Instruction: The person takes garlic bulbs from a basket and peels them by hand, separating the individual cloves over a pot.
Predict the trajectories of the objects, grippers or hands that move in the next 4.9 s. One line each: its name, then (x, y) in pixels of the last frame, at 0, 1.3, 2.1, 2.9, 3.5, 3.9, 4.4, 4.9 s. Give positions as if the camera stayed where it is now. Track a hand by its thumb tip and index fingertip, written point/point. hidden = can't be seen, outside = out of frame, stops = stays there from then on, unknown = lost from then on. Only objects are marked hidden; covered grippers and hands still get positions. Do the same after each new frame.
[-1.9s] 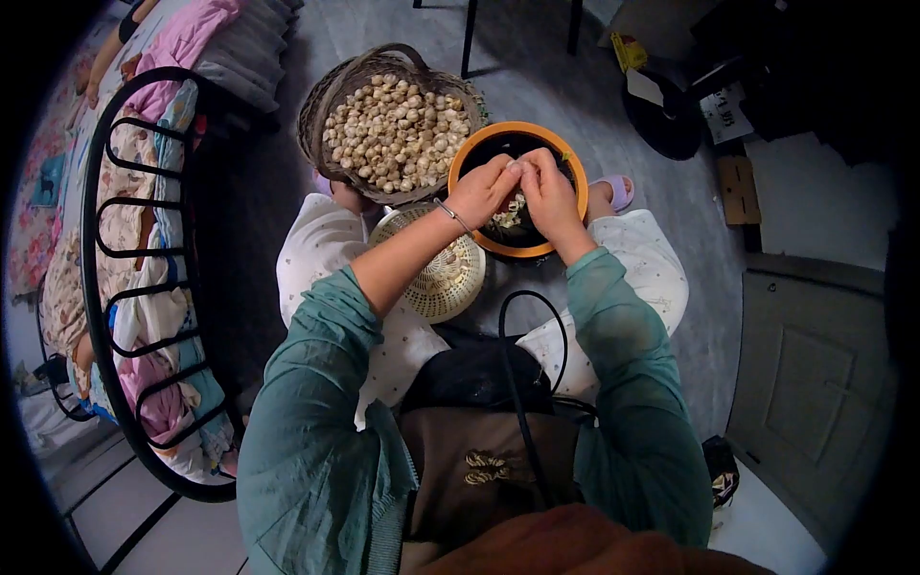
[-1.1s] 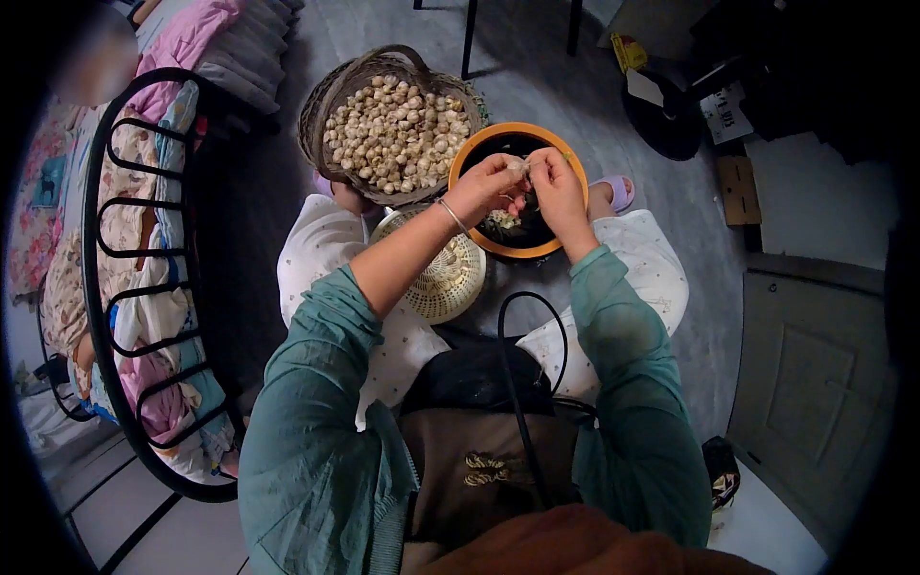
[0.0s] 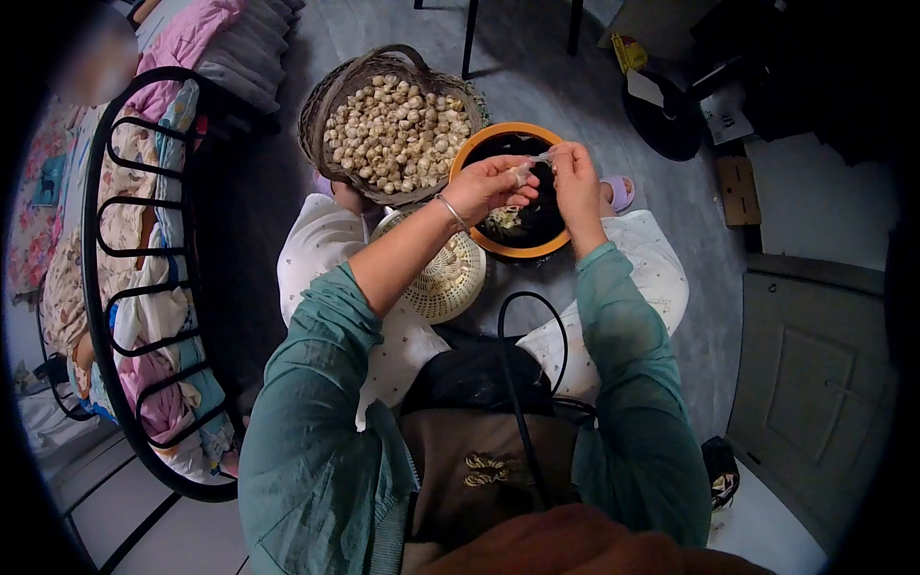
left hand: (519, 169)/(531, 161) (506, 170)/(513, 154) (514, 153)/(514, 171) (515, 154)/(515, 170) (518, 159)/(515, 172) (511, 157)/(508, 166) (516, 153)/(516, 169) (516, 162)/(510, 174)
right hand: (561, 141)/(553, 145) (514, 177)/(513, 157) (508, 175)/(513, 165) (522, 165)/(517, 159) (527, 157)/(516, 154) (535, 154)/(516, 151) (524, 160)/(518, 160) (525, 157)/(518, 163)

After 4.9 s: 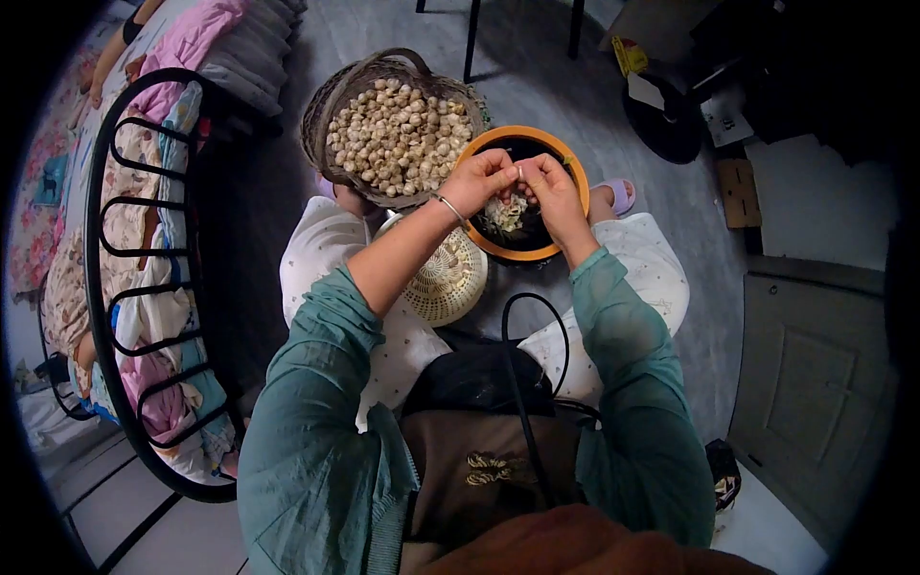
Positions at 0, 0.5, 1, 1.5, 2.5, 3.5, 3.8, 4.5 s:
left hand: (517, 166)/(511, 177) (514, 159)/(514, 173) (511, 169)/(514, 164) (504, 161)/(513, 157) (415, 164)/(404, 160) (457, 141)/(456, 126) (459, 150)/(458, 126) (447, 112)/(450, 121)
right hand: (527, 161)/(520, 166) (535, 157)/(517, 163) (538, 156)/(523, 173) (538, 160)/(521, 169) (477, 224)/(463, 225) (482, 220)/(471, 220) (481, 220)/(473, 219) (496, 199)/(488, 195)

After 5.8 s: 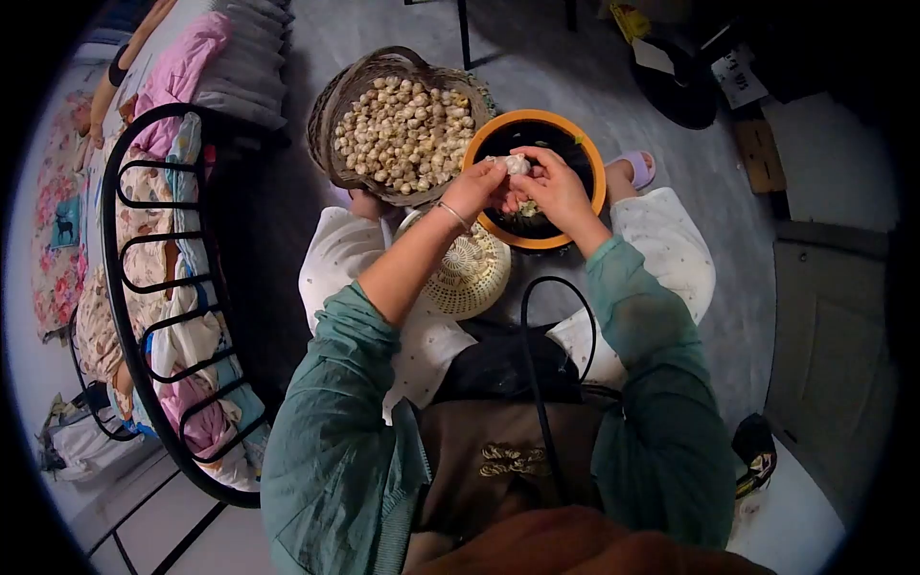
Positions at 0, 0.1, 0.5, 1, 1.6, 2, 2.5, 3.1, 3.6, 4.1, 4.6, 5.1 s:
left hand: (504, 159)/(518, 173) (506, 158)/(519, 171) (512, 165)/(506, 149) (512, 161)/(514, 151) (513, 178)/(510, 160) (516, 182)/(518, 156) (520, 188)/(526, 165) (501, 159)/(509, 147) (519, 170)/(517, 161) (514, 166)/(509, 187) (517, 159)/(519, 169) (512, 146)/(519, 180)
right hand: (517, 177)/(515, 150) (516, 177)/(514, 152) (521, 171)/(520, 147) (519, 170)/(513, 145) (513, 170)/(516, 162) (520, 174)/(523, 165) (531, 173)/(532, 166) (540, 157)/(531, 145) (524, 163)/(520, 154) (526, 158)/(513, 151) (539, 151)/(524, 139) (523, 165)/(512, 147)

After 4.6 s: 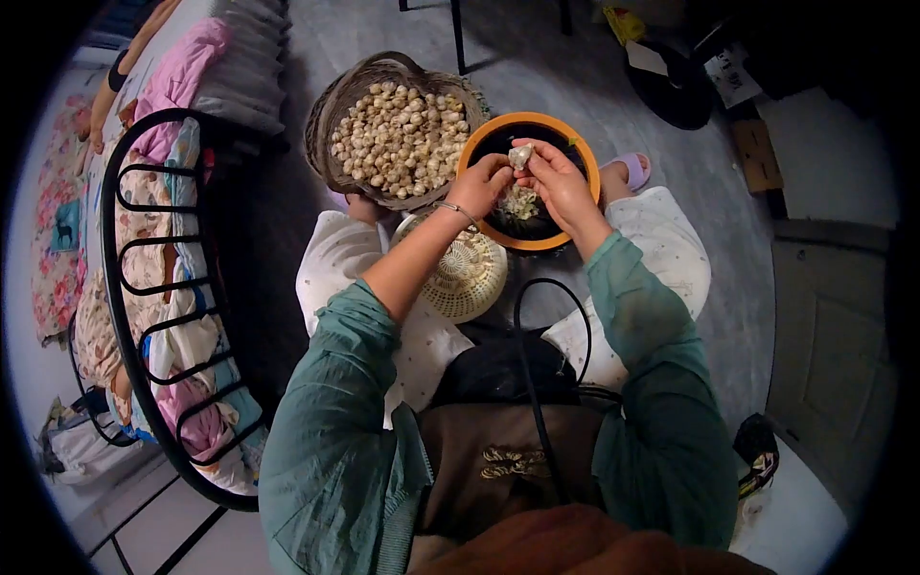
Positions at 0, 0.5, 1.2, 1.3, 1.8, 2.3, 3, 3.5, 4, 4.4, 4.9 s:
left hand: (510, 159)/(513, 170) (504, 146)/(512, 180) (495, 148)/(517, 170) (500, 148)/(518, 167) (504, 146)/(510, 178) (496, 144)/(506, 180) (503, 146)/(521, 177) (502, 144)/(509, 182) (503, 147)/(517, 181) (497, 143)/(510, 171) (496, 143)/(504, 182)
right hand: (531, 151)/(516, 139) (515, 164)/(504, 147) (516, 162)/(505, 147) (517, 157)/(508, 140) (512, 168)/(508, 139) (524, 164)/(507, 148) (511, 168)/(511, 152) (525, 155)/(516, 150) (517, 157)/(516, 147) (512, 166)/(509, 147) (506, 167)/(500, 156)

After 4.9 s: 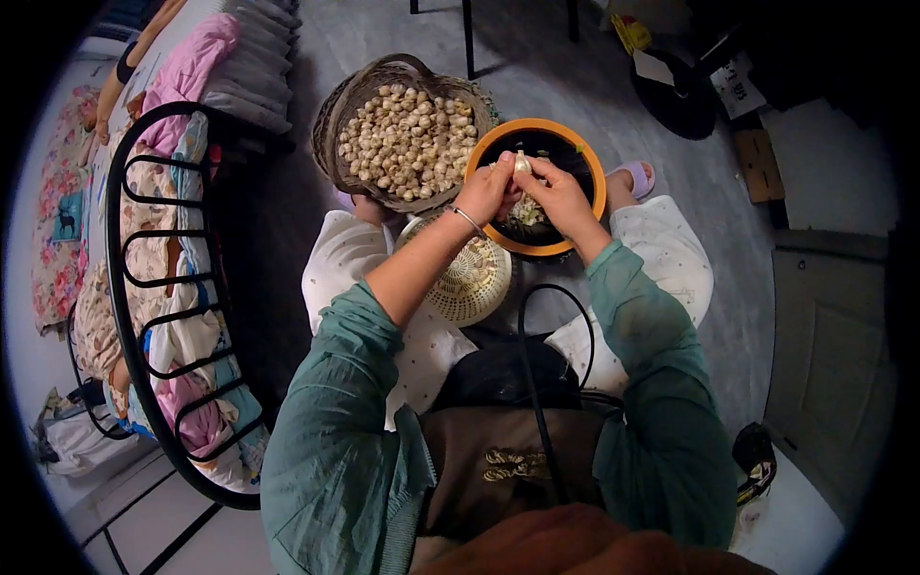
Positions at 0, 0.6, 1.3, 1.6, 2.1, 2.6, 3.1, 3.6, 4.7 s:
left hand: (507, 148)/(514, 186) (514, 152)/(520, 153) (519, 155)/(517, 162) (524, 161)/(519, 169) (526, 170)/(521, 178) (520, 163)/(526, 170) (509, 154)/(523, 164) (528, 169)/(531, 169) (522, 162)/(525, 164)
right hand: (517, 172)/(511, 160) (527, 160)/(523, 141) (533, 157)/(523, 153) (534, 159)/(523, 159) (535, 158)/(521, 163) (541, 150)/(529, 163) (542, 149)/(534, 158) (536, 155)/(534, 157) (533, 157)/(538, 160)

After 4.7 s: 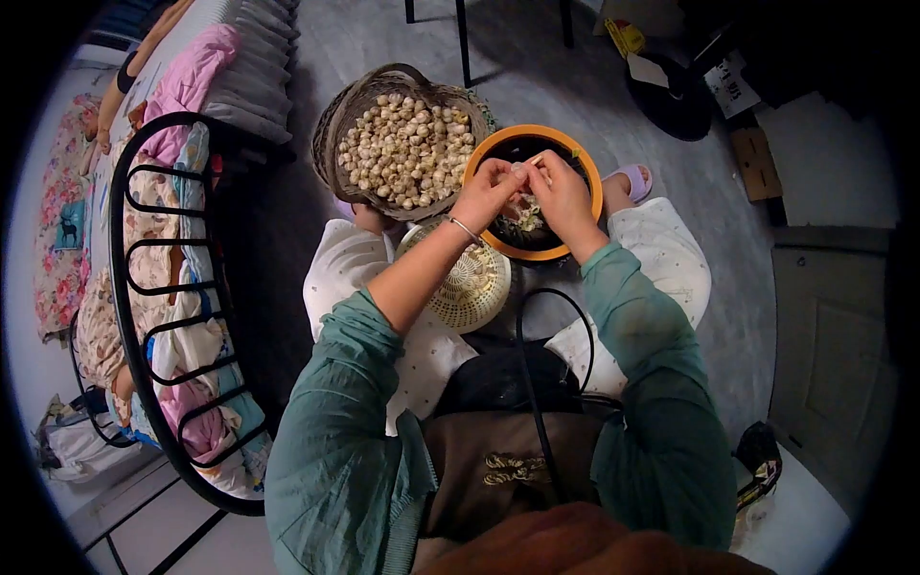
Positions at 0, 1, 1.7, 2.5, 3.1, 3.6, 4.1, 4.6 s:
left hand: (518, 167)/(520, 169) (522, 176)/(532, 194) (508, 162)/(521, 192) (507, 163)/(514, 191) (503, 157)/(518, 186) (503, 156)/(507, 184) (511, 162)/(508, 178) (514, 172)/(509, 184)
right hand: (528, 163)/(533, 165) (542, 155)/(544, 158) (520, 172)/(518, 168) (518, 171)/(520, 172) (540, 153)/(527, 165) (513, 175)/(517, 176) (538, 157)/(533, 161) (534, 161)/(530, 161)

